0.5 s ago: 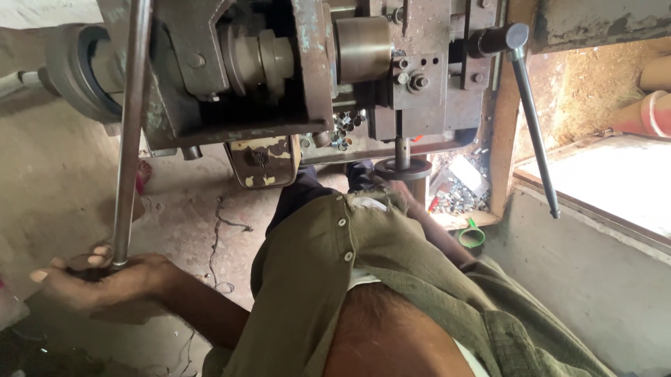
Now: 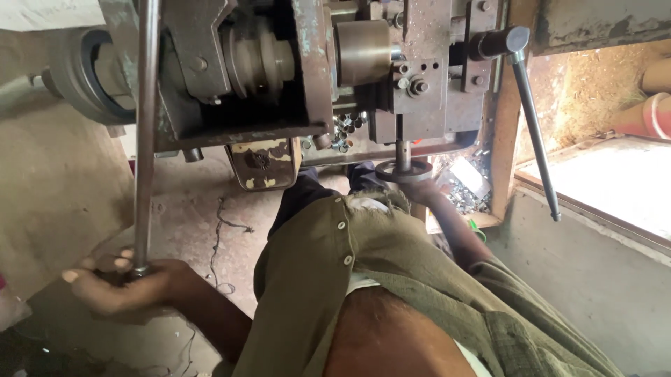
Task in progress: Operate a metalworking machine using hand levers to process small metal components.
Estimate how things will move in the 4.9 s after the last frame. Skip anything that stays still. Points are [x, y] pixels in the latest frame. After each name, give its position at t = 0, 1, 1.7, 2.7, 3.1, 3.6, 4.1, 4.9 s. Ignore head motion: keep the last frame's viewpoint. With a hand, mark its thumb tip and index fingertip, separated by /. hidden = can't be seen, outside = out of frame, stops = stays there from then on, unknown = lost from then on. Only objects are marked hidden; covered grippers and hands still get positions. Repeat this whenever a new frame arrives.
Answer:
long steel hand lever: [146, 105] [131, 97] [135, 101] [148, 104] [130, 99] [132, 101] [118, 102] [120, 99]
round metal handwheel: [404, 170] [403, 164] [404, 160] [404, 159] [403, 156] [402, 157] [403, 160] [398, 162]
left hand: [111, 261]/[76, 275] [83, 253]/[36, 273] [78, 250]/[43, 258] [93, 248]/[61, 263] [28, 269]/[75, 257] [31, 263]/[69, 254] [57, 245]/[7, 267] [65, 254]/[22, 270]
right hand: [393, 184]/[386, 178] [444, 158]/[418, 161] [453, 151]/[417, 157] [392, 166]/[385, 161] [401, 163]/[402, 157] [447, 145]/[415, 153] [446, 147]/[412, 151] [391, 183]/[387, 177]

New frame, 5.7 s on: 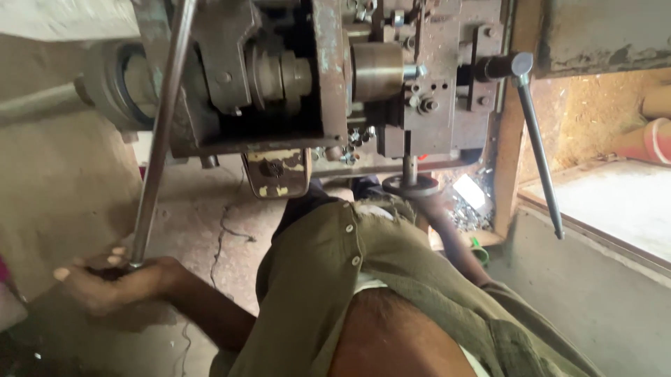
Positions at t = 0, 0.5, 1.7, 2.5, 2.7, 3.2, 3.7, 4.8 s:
long steel hand lever: [165, 113] [167, 119] [168, 113] [170, 116] [173, 116] [175, 113] [178, 111] [169, 112]
left hand: [105, 257]/[65, 274] [106, 267]/[69, 272] [117, 257]/[82, 269] [112, 258]/[71, 273] [121, 256]/[80, 275] [122, 253]/[83, 270] [129, 250]/[90, 265] [119, 256]/[78, 270]
right hand: [409, 194]/[406, 189] [457, 177]/[427, 189] [417, 205]/[412, 203] [414, 195]/[410, 189] [410, 193]/[402, 187] [463, 175]/[431, 186] [431, 181]/[414, 188] [411, 206]/[403, 200]

